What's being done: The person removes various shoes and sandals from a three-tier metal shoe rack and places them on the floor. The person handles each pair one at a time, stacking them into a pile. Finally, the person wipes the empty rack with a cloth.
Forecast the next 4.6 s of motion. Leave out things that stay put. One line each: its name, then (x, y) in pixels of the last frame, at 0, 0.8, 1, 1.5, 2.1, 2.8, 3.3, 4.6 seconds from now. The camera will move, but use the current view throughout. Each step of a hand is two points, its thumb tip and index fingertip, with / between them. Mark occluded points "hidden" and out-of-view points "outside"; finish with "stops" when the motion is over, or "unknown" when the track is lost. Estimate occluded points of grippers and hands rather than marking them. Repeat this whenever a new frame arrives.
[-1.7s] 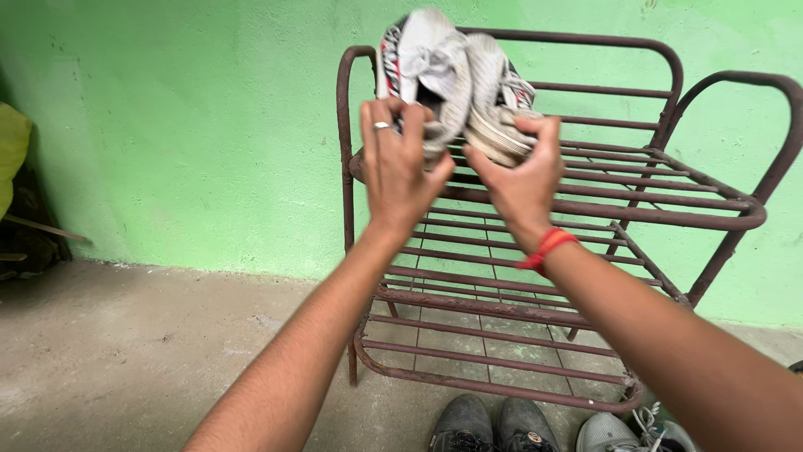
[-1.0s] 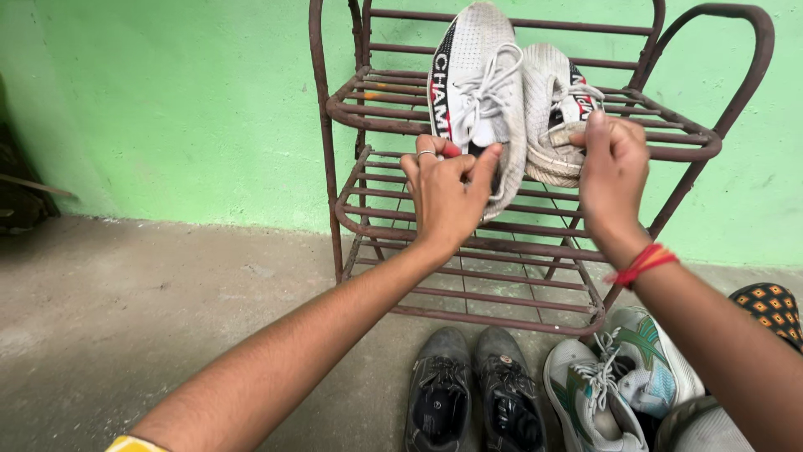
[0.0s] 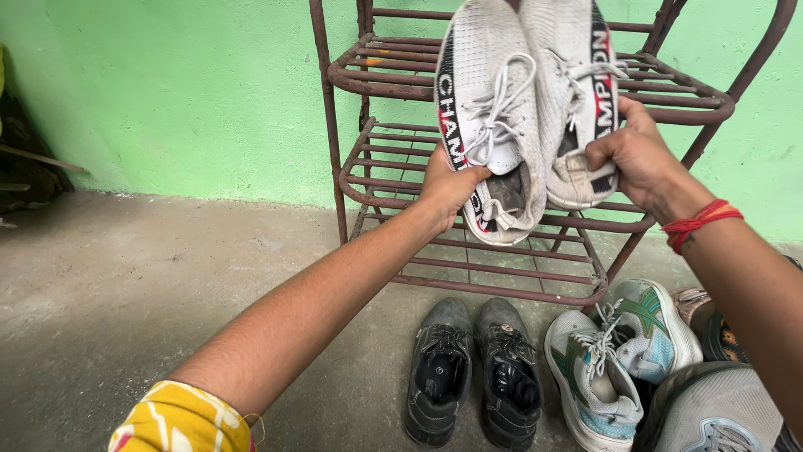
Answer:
white Champion sneaker: (492, 119) (517, 198) (511, 232) (469, 325) (484, 333) (469, 369) (467, 380) (483, 345)
white Champion sneaker: (571, 98) (601, 187) (589, 216) (539, 319) (568, 326) (537, 379) (545, 400) (554, 364)
left hand: (490, 171)/(478, 141) (494, 247)/(500, 214) (490, 273)/(499, 243) (459, 343)/(464, 323) (469, 348)/(472, 344) (451, 382)/(448, 367) (503, 393)/(508, 372) outside
right hand: (590, 156)/(596, 101) (606, 176)/(586, 173) (597, 201)/(576, 197) (551, 299)/(547, 301) (591, 313)/(596, 321) (553, 372)/(560, 391) (559, 406)/(585, 403) outside

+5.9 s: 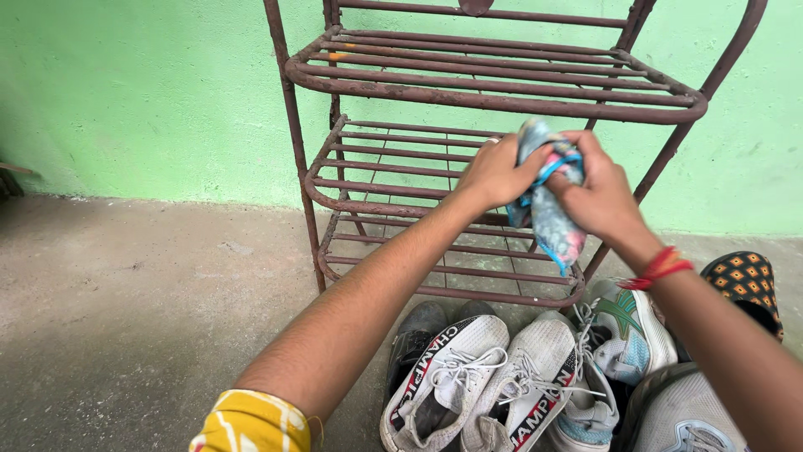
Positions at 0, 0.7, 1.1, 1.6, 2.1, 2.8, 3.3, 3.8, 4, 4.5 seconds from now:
blue floral cloth: (550, 195) (496, 219) (494, 220) (521, 221) (489, 225) (477, 225) (540, 228) (489, 223) (528, 225) (578, 191)
left hand: (545, 150)/(519, 154) (467, 204)/(460, 184) (471, 200)/(459, 187) (475, 199)/(460, 191) (467, 205)/(457, 191) (471, 227)/(460, 190) (481, 227)/(459, 187) stops
right hand: (550, 176)/(560, 140) (477, 203)/(479, 182) (480, 203)/(482, 188) (524, 209)/(517, 191) (489, 211)/(472, 193) (481, 214)/(469, 190) (547, 216)/(539, 198) (497, 219)/(477, 202) (530, 219)/(517, 201) (591, 189)/(603, 165)

